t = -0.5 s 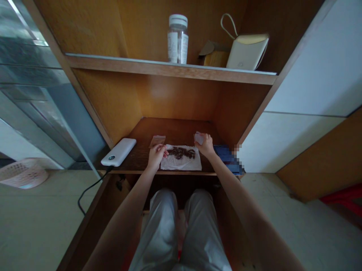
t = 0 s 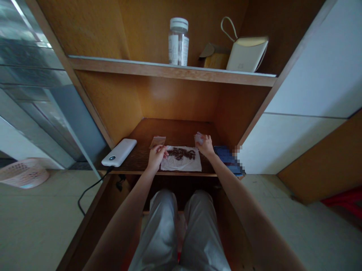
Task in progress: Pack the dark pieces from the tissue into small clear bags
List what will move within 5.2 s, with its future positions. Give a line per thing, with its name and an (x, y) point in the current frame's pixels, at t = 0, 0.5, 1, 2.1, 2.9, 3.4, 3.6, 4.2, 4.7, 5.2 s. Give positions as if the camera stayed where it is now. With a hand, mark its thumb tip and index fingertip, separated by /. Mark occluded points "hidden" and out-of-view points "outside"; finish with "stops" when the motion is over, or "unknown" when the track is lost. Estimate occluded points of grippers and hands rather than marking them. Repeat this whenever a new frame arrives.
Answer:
small clear zip bag: (200, 139) (205, 130) (187, 146) (184, 151) (183, 155) (186, 154) stops
left hand: (166, 148)/(167, 149) (166, 148)/(167, 149) (166, 148)/(167, 149) (177, 143)/(179, 146) (183, 150)/(185, 150) (185, 151)/(184, 153) (185, 151)/(184, 154) (185, 153)/(185, 156) (184, 152)/(184, 155) (183, 151)/(181, 154)
right hand: (198, 142)/(200, 138) (209, 135)/(207, 136) (188, 148)/(189, 149) (188, 149)/(184, 145) (183, 153)/(179, 145) (186, 151)/(185, 152) (187, 151)/(185, 152) (188, 152)/(187, 154) (190, 150)/(190, 151) (187, 151)/(185, 151)

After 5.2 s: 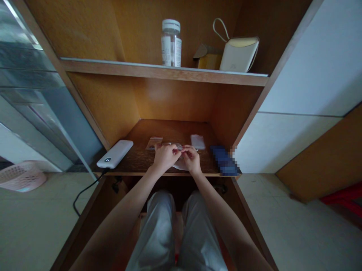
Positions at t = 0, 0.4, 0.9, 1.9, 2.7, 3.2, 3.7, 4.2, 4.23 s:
small clear zip bag: (180, 152) (179, 154) (174, 153) (168, 149) (161, 149) (162, 151) stops
left hand: (178, 151)/(177, 155) (179, 151)/(179, 154) (176, 162)/(179, 146) (172, 155)/(172, 143) (166, 153)/(164, 147) (166, 155)/(166, 150) stops
right hand: (183, 152)/(181, 152) (179, 153)/(176, 151) (176, 155)/(176, 151) (181, 150)/(178, 149) (181, 151)/(179, 152) (178, 158)/(176, 160) (177, 160)/(176, 161) (167, 150)/(166, 151) (167, 150)/(165, 151)

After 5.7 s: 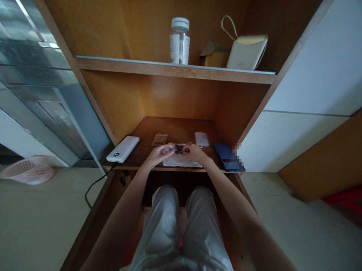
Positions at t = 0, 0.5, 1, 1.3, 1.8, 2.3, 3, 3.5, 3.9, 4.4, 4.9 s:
small clear zip bag: (168, 150) (168, 149) (169, 149) (169, 149) (169, 148) (169, 149) (169, 149) (169, 149) (169, 149) (171, 145) (175, 146)
left hand: (173, 153)/(173, 148) (173, 153)/(174, 148) (173, 153)/(173, 148) (172, 153)/(173, 148) (173, 153)/(173, 148) (173, 153)/(174, 148) (173, 153)/(173, 149) (173, 153)/(173, 149) (173, 153)/(173, 148) (176, 148)/(172, 138) (177, 148)/(176, 145)
right hand: (185, 152)/(183, 152) (184, 149)/(182, 151) (180, 147)/(177, 148) (180, 153)/(178, 154) (179, 146)/(178, 147) (181, 150)/(181, 151) (182, 152)/(183, 152) (178, 145)/(176, 147) (180, 144)/(178, 147) (182, 143)/(178, 147) (179, 145)/(178, 149)

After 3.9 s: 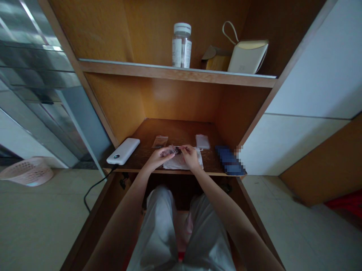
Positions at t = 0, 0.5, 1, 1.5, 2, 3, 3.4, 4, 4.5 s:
small clear zip bag: (170, 151) (172, 147) (176, 149) (175, 157) (175, 159) (175, 159) (175, 158) (177, 158) (175, 161)
left hand: (174, 155)/(174, 151) (177, 151)/(173, 141) (178, 151)/(177, 147) (176, 153)/(175, 152) (176, 151)/(176, 152) (174, 151)/(175, 154) stops

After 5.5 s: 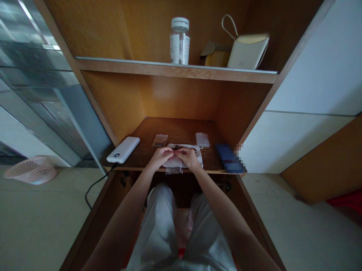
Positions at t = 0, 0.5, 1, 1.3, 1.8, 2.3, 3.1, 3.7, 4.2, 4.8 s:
small clear zip bag: (174, 164) (174, 158) (175, 155) (176, 156) (177, 151) (162, 137) stops
left hand: (175, 153)/(175, 156) (174, 149)/(175, 152) (169, 145)/(173, 149) (170, 145)/(173, 150) (173, 150)/(171, 140) (163, 136)/(161, 133) (160, 139)/(159, 135) (167, 144)/(167, 143) (167, 146)/(168, 146) (168, 147)/(169, 147)
right hand: (175, 152)/(175, 155) (178, 148)/(177, 151) (179, 148)/(178, 150) (180, 147)/(179, 151) (185, 144)/(183, 146) (183, 145)/(183, 146) (183, 146)/(182, 146) (181, 146)/(180, 147) (194, 138)/(194, 136) (198, 140)/(202, 135)

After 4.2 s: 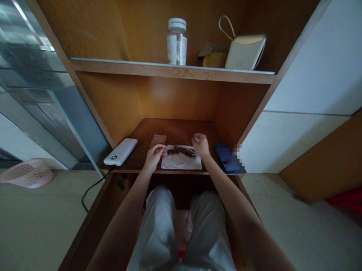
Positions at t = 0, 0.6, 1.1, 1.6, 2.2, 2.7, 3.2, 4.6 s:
small clear zip bag: (197, 139) (200, 138) (205, 132) (193, 137) (186, 141) (183, 148) (183, 151) (184, 147)
left hand: (166, 147)/(166, 148) (166, 149)/(167, 149) (167, 149)/(167, 149) (165, 147)/(166, 147) (176, 139)/(178, 140) (182, 143)/(182, 145) (184, 146)/(183, 148) (185, 149)/(184, 152)
right hand: (193, 139)/(193, 137) (197, 141)/(201, 136) (206, 136)/(205, 136) (191, 141)/(192, 141) (187, 147)/(185, 147) (187, 148)/(183, 144) (185, 148)/(183, 147) (188, 149)/(184, 148)

